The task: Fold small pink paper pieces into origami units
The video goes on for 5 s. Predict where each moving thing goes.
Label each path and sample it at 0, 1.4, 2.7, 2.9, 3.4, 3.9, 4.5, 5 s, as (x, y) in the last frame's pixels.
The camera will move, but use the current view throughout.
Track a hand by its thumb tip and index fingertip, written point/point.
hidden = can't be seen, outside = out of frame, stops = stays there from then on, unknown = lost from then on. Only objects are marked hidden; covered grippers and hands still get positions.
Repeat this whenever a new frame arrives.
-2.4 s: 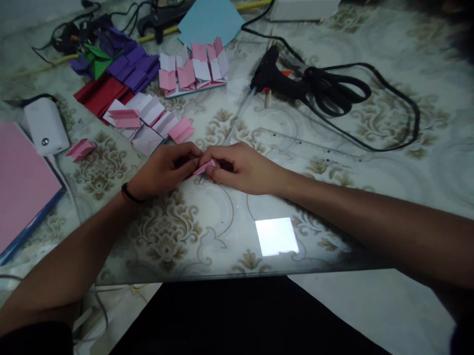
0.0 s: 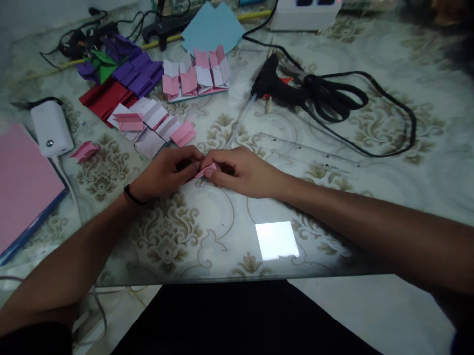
small pink folded paper: (206, 172) (202, 172) (196, 171) (196, 169) (198, 165) (197, 166) (193, 165) (193, 165)
left hand: (204, 166)/(205, 169) (199, 166)/(200, 172) (194, 162)/(193, 159) (192, 158)/(195, 148) (198, 157)/(192, 164) (197, 155)/(193, 165) (191, 165)/(194, 164) (190, 162)/(188, 171)
right hand: (204, 174)/(204, 177) (200, 173)/(201, 178) (201, 153)/(205, 167) (201, 164)/(199, 161) (203, 163)/(194, 153) (201, 163)/(202, 162) (203, 175)/(198, 168) (198, 171)/(195, 158)

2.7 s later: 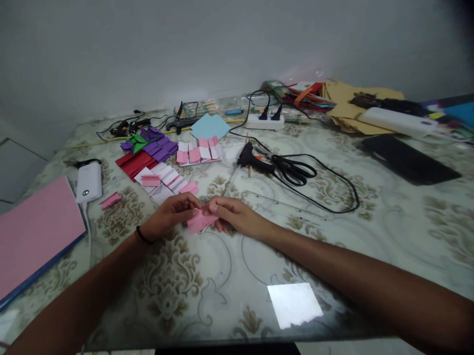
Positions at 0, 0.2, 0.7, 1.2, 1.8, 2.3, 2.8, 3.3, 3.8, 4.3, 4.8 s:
small pink folded paper: (201, 220) (201, 218) (203, 215) (202, 216) (200, 215) (199, 215) (202, 226) (204, 216) (202, 211) (197, 206) (198, 224)
left hand: (200, 213)/(199, 209) (199, 210)/(201, 201) (203, 209)/(198, 214) (203, 208)/(199, 214) (198, 215)/(200, 214) (197, 213)/(195, 219) (202, 216)/(200, 212) (198, 203)/(198, 208) (197, 198)/(194, 202) (192, 195)/(188, 197) (190, 193)/(198, 206)
right hand: (206, 208)/(208, 217) (205, 215)/(204, 211) (207, 214)/(200, 205) (206, 214)/(206, 213) (207, 223)/(203, 218) (203, 220)/(201, 209) (202, 224)/(199, 209) (204, 216)/(208, 209) (203, 218)/(206, 213) (200, 222)/(211, 224) (202, 220)/(212, 229)

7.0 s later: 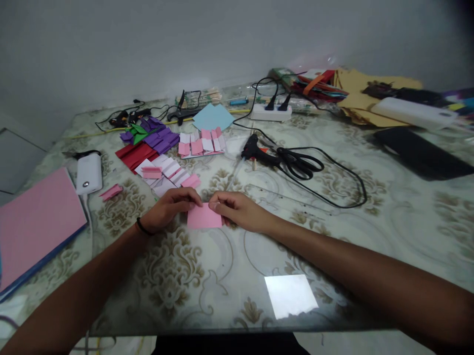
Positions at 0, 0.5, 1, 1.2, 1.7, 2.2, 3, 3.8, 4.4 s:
left hand: (195, 206)/(200, 207) (203, 208)/(201, 208) (208, 211)/(201, 211) (208, 210)/(201, 212) (208, 208)/(201, 211) (208, 213)/(202, 212) (208, 210)/(201, 213) (208, 212)/(202, 216) (208, 210)/(203, 216)
right hand: (208, 205)/(212, 213) (205, 213)/(210, 215) (205, 221)/(211, 218) (205, 216)/(212, 219) stops

